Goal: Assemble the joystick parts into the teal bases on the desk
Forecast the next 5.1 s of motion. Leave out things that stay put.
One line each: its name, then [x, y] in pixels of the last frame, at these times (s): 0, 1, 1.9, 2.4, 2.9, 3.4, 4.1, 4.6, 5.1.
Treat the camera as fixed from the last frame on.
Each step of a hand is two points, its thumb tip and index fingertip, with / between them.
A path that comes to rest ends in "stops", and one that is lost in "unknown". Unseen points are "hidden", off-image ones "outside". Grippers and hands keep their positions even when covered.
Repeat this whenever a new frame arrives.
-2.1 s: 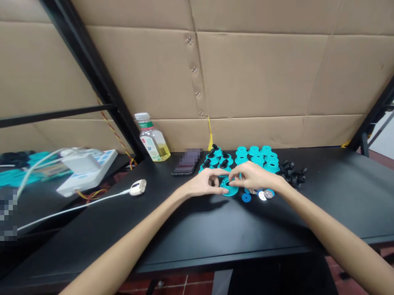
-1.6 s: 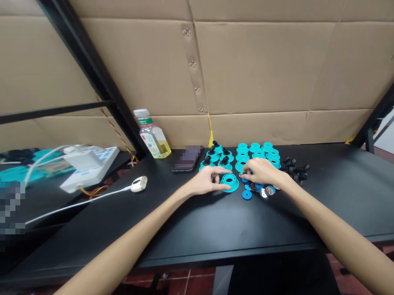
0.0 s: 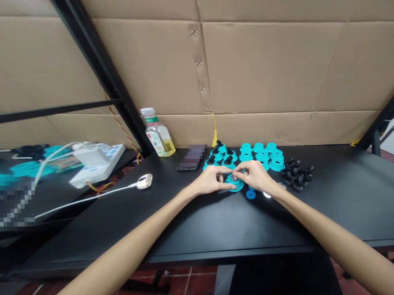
blue plastic disc: [250, 180] [250, 180] [242, 175] [233, 177] stops
right hand: [236, 174]/[233, 177] [257, 171]/[257, 173] [242, 169]/[241, 171] [238, 176]/[234, 174] [254, 183]/[256, 182] [253, 182]/[254, 186] [238, 173]/[238, 176] [238, 178]/[234, 178] [237, 177]/[236, 179]

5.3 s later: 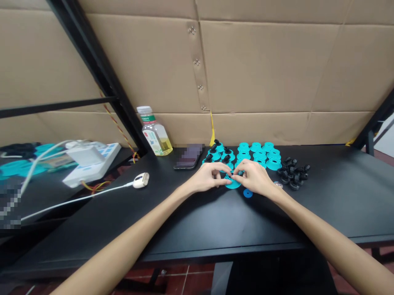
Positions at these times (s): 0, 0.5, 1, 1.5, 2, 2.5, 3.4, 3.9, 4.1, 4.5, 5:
black joystick knob: hidden hidden hidden hidden hidden hidden hidden [283, 173] [282, 172] [273, 164] [244, 167]
left hand: [232, 184]/[231, 178] [232, 184]/[230, 179] [232, 185]/[231, 179] [232, 185]/[233, 180] [234, 185]/[231, 181] [235, 185]/[231, 179] [239, 186]/[238, 171] [240, 189]/[238, 166] [240, 188]/[238, 167] [240, 189]/[238, 168] [241, 188]/[239, 175]
right hand: [233, 176]/[234, 178] [244, 175]/[235, 177] [244, 178]/[234, 181] [241, 178]/[233, 180] [241, 176]/[234, 177] [241, 177]/[233, 178] [279, 159]/[284, 162] [283, 169]/[287, 168] [283, 169]/[287, 169] [273, 164]/[280, 167] [248, 166]/[249, 169]

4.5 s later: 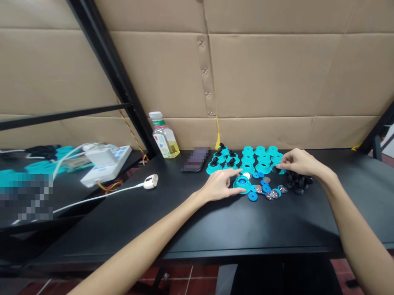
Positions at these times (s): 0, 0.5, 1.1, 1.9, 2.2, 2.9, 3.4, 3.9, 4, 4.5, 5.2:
black joystick knob: [278, 166] [249, 170] [244, 176] [243, 177] stops
left hand: [245, 191]/[243, 170] [247, 190]/[244, 177] [248, 190]/[244, 179] [248, 190]/[244, 180] [248, 190]/[242, 181] [247, 189]/[240, 181] [247, 189]/[242, 179] [248, 190]/[242, 179] [247, 190]/[242, 180] [248, 190]/[242, 181] [246, 191]/[236, 185]
right hand: [277, 166]/[285, 170] [253, 168]/[254, 171] [244, 179]/[241, 178] [246, 180]/[243, 179] [246, 177]/[247, 181] [240, 176]/[249, 184] [244, 176]/[241, 180] [247, 178]/[243, 183] [246, 178]/[244, 184] [245, 177]/[249, 186] [233, 175]/[241, 179]

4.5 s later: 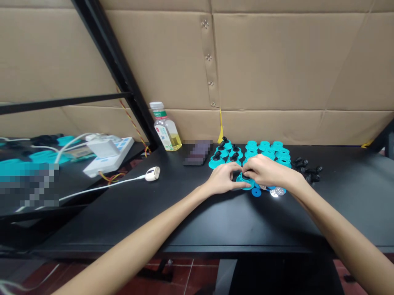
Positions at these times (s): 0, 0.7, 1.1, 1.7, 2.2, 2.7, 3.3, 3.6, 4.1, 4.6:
left hand: [251, 186]/[245, 176] [249, 186]/[239, 181] [249, 185]/[239, 179] [249, 187]/[245, 178] [247, 185]/[246, 175] [242, 187]/[245, 174] [242, 185]/[243, 176] [240, 185]/[243, 175] [241, 185]/[244, 169] [244, 182]/[243, 166]
right hand: [249, 173]/[253, 182] [236, 170]/[245, 174] [241, 170]/[244, 174] [239, 167]/[245, 170] [241, 172]/[245, 175] [242, 173]/[243, 178] [234, 177]/[248, 180] [234, 174]/[243, 173] [247, 173]/[240, 173] [241, 172]/[242, 172]

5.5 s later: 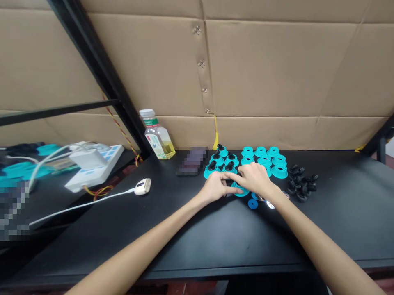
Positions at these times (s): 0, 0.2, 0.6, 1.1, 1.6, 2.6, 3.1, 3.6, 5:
left hand: [243, 192]/[236, 188] [244, 192]/[239, 183] [243, 191]/[240, 182] [244, 191]/[239, 180] [241, 194]/[240, 169] [238, 196]/[242, 165] stops
right hand: [228, 172]/[243, 180] [232, 170]/[243, 179] [238, 173]/[240, 175] [238, 168]/[251, 182] [245, 182]/[240, 182] [240, 182]/[235, 183] [236, 183]/[241, 186] [235, 183]/[241, 186] [234, 183]/[235, 183]

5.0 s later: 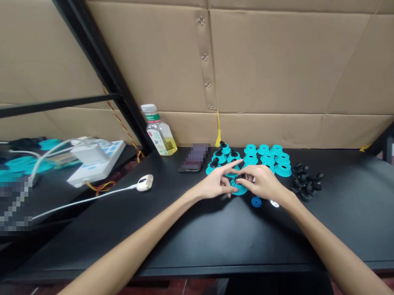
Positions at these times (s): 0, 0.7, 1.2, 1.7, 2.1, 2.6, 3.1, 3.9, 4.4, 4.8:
teal round base: [238, 186] [237, 186] [237, 186] [237, 186] [239, 186] [238, 186] [237, 188] [239, 186] [254, 158] [238, 142]
black joystick knob: [239, 179] [239, 178] [239, 178] [240, 177] [241, 177] [241, 179] [240, 180] [243, 177] [259, 153] [243, 137]
left hand: [241, 192]/[244, 160] [243, 192]/[242, 166] [242, 192]/[242, 171] [241, 192]/[241, 171] [240, 193]/[243, 167] [240, 193]/[242, 166] [239, 195]/[242, 165] [240, 195]/[243, 165] [240, 183]/[239, 178] [239, 184]/[238, 185]
right hand: [238, 180]/[238, 180] [238, 180]/[238, 179] [238, 180]/[237, 179] [239, 179]/[238, 179] [238, 180]/[240, 177] [238, 179]/[243, 182] [237, 180]/[243, 183] [239, 179]/[246, 185] [258, 151]/[268, 161] [237, 138]/[244, 145]

